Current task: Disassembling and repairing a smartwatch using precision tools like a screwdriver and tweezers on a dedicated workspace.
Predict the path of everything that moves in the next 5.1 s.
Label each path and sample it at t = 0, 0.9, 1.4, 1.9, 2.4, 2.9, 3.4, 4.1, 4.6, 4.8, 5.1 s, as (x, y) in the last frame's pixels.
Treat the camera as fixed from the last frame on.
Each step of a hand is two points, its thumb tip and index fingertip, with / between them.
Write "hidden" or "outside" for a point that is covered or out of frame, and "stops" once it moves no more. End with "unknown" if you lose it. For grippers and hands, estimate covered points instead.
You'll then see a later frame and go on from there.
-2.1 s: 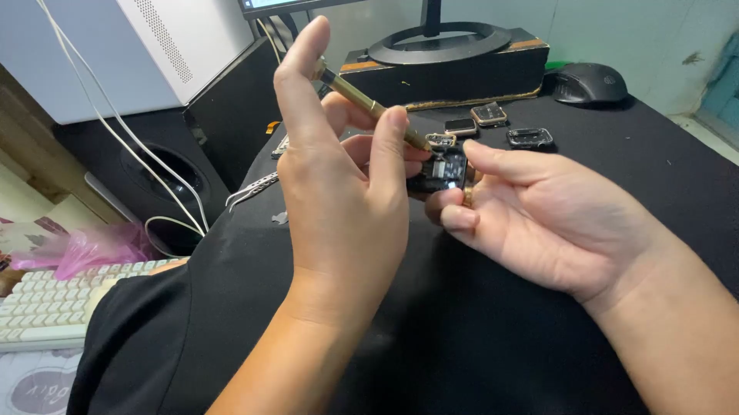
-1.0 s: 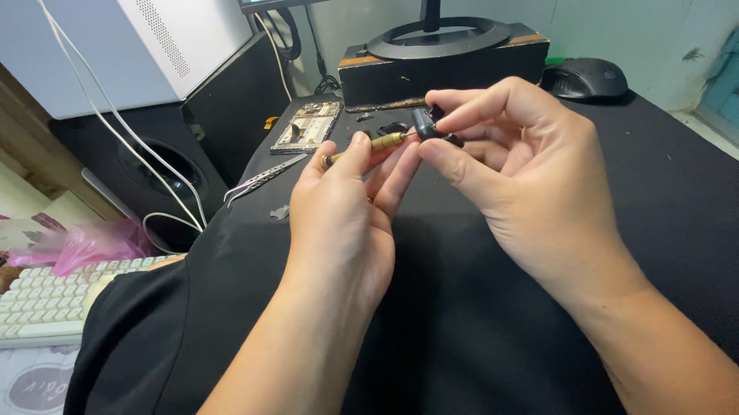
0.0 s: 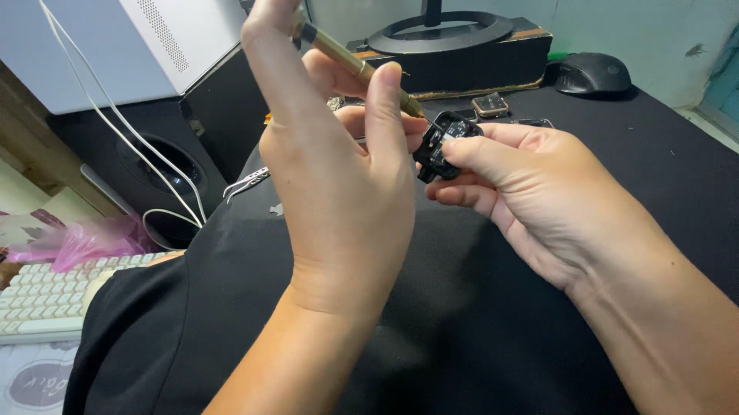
brass precision screwdriver: (358, 70) (396, 75) (446, 72) (449, 71) (434, 84) (423, 85) (422, 86) (387, 76) (297, 161) (302, 171) (294, 185)
open black smartwatch case: (446, 146) (449, 169) (455, 177) (455, 180) (451, 182) (452, 183) (451, 185) (450, 182) (459, 174) (464, 171) (469, 163)
perforated metal tweezers: (248, 181) (248, 181) (248, 181) (248, 181) (248, 181) (248, 181) (248, 181) (248, 181) (248, 181) (248, 181) (283, 162)
left hand: (378, 66)/outside (407, 90)/outside (442, 124)/outside (433, 124)/outside (425, 127)/outside (424, 123)/(425, 3) (426, 120)/outside (408, 103)/outside (301, 179)/(294, 152) (310, 183)/(302, 172) (273, 171)/(269, 181)
right hand: (442, 144)/(430, 148) (445, 159)/(432, 166) (427, 163)/(431, 188) (436, 166)/(428, 186) (442, 176)/(441, 190) (443, 180)/(442, 190) (440, 182)/(432, 188) (441, 178)/(443, 186) (452, 170)/(452, 185) (457, 166)/(455, 178) (463, 159)/(456, 170)

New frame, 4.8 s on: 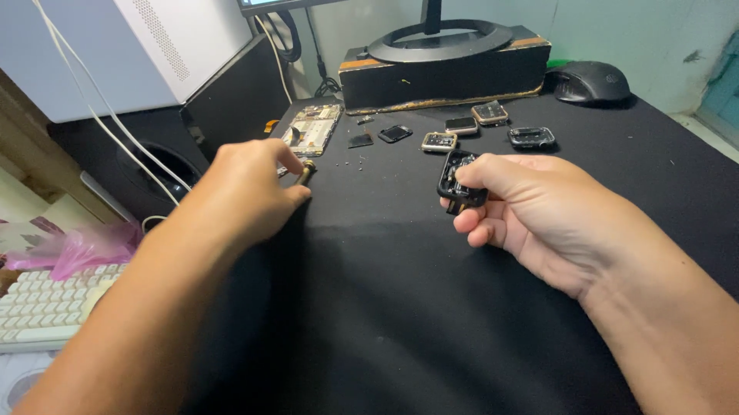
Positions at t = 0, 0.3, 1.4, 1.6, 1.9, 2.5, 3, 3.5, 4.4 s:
brass precision screwdriver: (300, 182) (293, 196) (293, 196) (293, 196) (293, 196) (293, 196) (293, 196) (293, 196) hidden
open black smartwatch case: (463, 179) (468, 171) (459, 178) (463, 175) (460, 170) (466, 169) (467, 162) (466, 165) (462, 175)
perforated metal tweezers: (283, 171) (280, 171) (411, 114) (429, 114) (408, 122) (419, 124) (423, 117) (414, 132) (304, 139)
left hand: (309, 189)/(301, 178) (272, 178)/(268, 188) (423, 129)/(406, 119) (431, 136)/(432, 109) (423, 131)/(411, 114) (425, 139)/(422, 112) (426, 132)/(421, 110) (431, 135)/(415, 141) (317, 141)/(305, 136)
right hand: (456, 174)/(454, 186) (462, 167)/(455, 178) (440, 176)/(421, 160) (418, 167)/(415, 154) (434, 167)/(415, 150) (424, 174)/(418, 151) (421, 165)/(425, 141) (438, 161)/(419, 146) (454, 168)/(450, 164)

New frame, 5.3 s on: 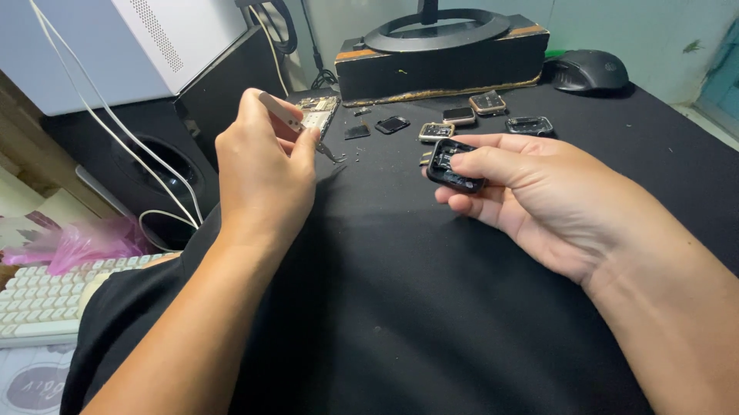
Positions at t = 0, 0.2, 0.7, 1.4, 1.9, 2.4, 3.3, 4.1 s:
perforated metal tweezers: (298, 127) (296, 126) (290, 128) (299, 121) (275, 123) (285, 128) (397, 83) (407, 78)
left hand: (314, 129)/(298, 122) (312, 127)/(297, 119) (288, 100)/(297, 122) (298, 92)/(305, 118) (258, 91)/(279, 105) (261, 98)/(268, 109) (410, 105)/(400, 65) (410, 103)/(409, 62)
right hand: (453, 160)/(448, 144) (452, 164)/(450, 139) (459, 159)/(452, 140) (458, 158)/(449, 139) (455, 155)/(443, 146) (454, 160)/(441, 141) (446, 150)/(442, 127) (456, 125)/(398, 113)

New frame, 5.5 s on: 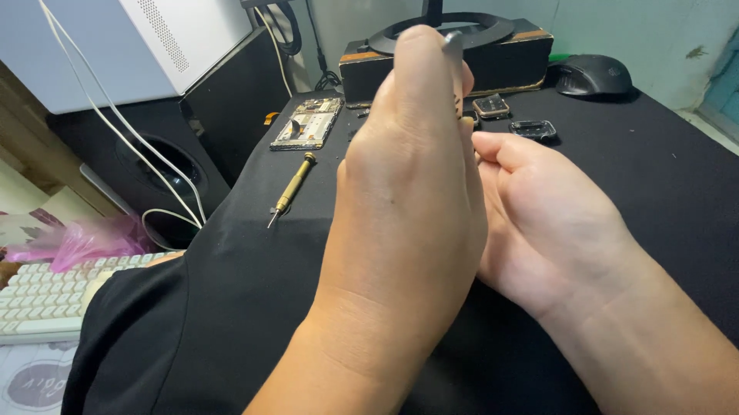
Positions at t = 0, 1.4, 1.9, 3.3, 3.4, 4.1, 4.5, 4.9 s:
open black smartwatch case: hidden hidden hidden (482, 150) (483, 153) (471, 145) (484, 136) (486, 117)
perforated metal tweezers: (457, 92) (449, 109) (470, 97) (451, 113) (451, 116) (379, 89) (262, 124) (264, 166)
left hand: (430, 154)/(453, 102) (438, 147)/(443, 95) (442, 127)/(459, 100) (447, 136)/(452, 102) (450, 136)/(451, 119) (414, 104)/(397, 83) (299, 121)/(302, 117) (269, 175)/(270, 172)
right hand: (453, 150)/(444, 156) (458, 143)/(426, 141) (458, 143)/(448, 144) (466, 138)/(412, 125) (476, 137)/(409, 133) (491, 110)/(452, 105) (482, 129)/(479, 130) (465, 122)/(498, 95)

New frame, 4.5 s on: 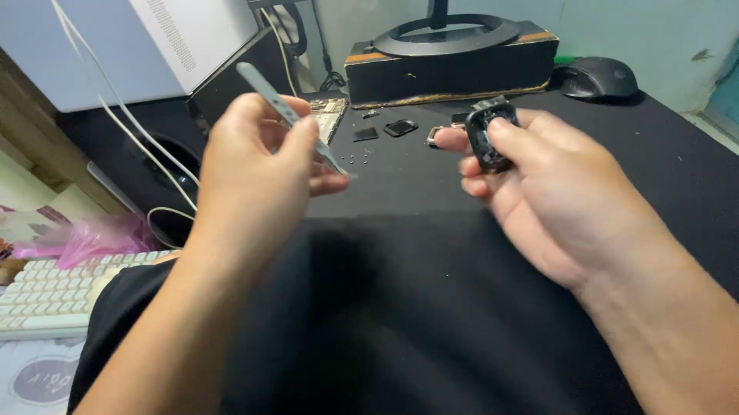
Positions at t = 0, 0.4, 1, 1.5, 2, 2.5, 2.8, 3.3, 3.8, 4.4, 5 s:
brass precision screwdriver: (305, 185) (305, 185) (305, 175) (304, 163) (393, 61) (405, 75) (406, 76) (418, 74) (421, 70) (424, 68) (407, 83)
open black smartwatch case: (493, 136) (497, 117) (496, 118) (479, 132) (453, 174) (450, 177) (449, 179) (448, 184) stops
perforated metal tweezers: (292, 119) (278, 163) (270, 194) stops
left hand: (310, 120)/(313, 116) (278, 173)/(278, 170) (310, 166)/(290, 170) (309, 161)/(298, 180) (406, 72)/(349, 7) (410, 84)/(369, 11) (415, 90)/(377, 7) (436, 88)/(402, 10) (439, 87)/outside (427, 105)/outside (434, 109)/(392, 4)
right hand: (491, 129)/(488, 130) (476, 121)/(510, 96) (494, 121)/(502, 111) (455, 136)/(481, 121) (437, 168)/(411, 168) (429, 178)/(425, 178) (429, 179)/(425, 181) (424, 184)/(417, 184) (423, 185)/(443, 193) (423, 184)/(438, 193) (421, 184)/(420, 191)

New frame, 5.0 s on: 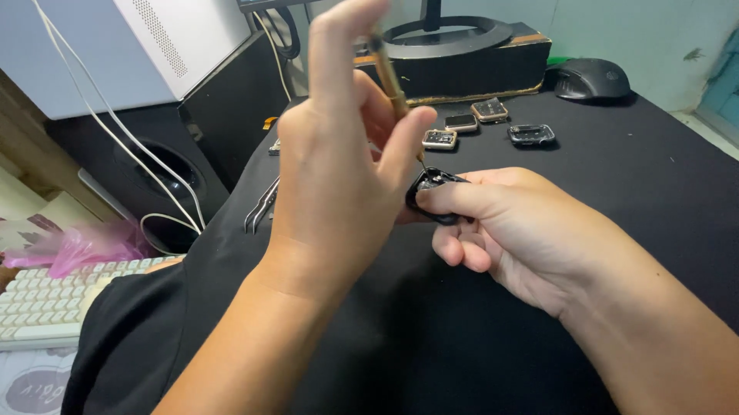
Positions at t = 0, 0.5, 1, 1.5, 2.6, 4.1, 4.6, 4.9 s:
brass precision screwdriver: (396, 96) (297, 144) (297, 195) (297, 195) hidden hidden hidden hidden
open black smartwatch case: (439, 195) (453, 189) (445, 176) (463, 163) (456, 118) (455, 125) (451, 131) (454, 132)
perforated metal tweezers: (263, 204) (277, 181) (283, 170) (252, 106) (391, 39) (387, 44) (370, 65) (372, 68)
left hand: (426, 117)/(381, 14) (302, 157)/(292, 127) (284, 175)/(275, 172) (256, 111)/(253, 115) (417, 39)/(378, 43) (417, 49)/(393, 72) (397, 62)/(368, 51) (404, 65)/(370, 53)
right hand: (415, 192)/(414, 199) (439, 189)/(431, 187) (463, 160)/(432, 149) (482, 152)/(434, 148) (475, 125)/(471, 84) (464, 144)/(461, 99) (466, 144)/(464, 102) (468, 145)/(468, 103)

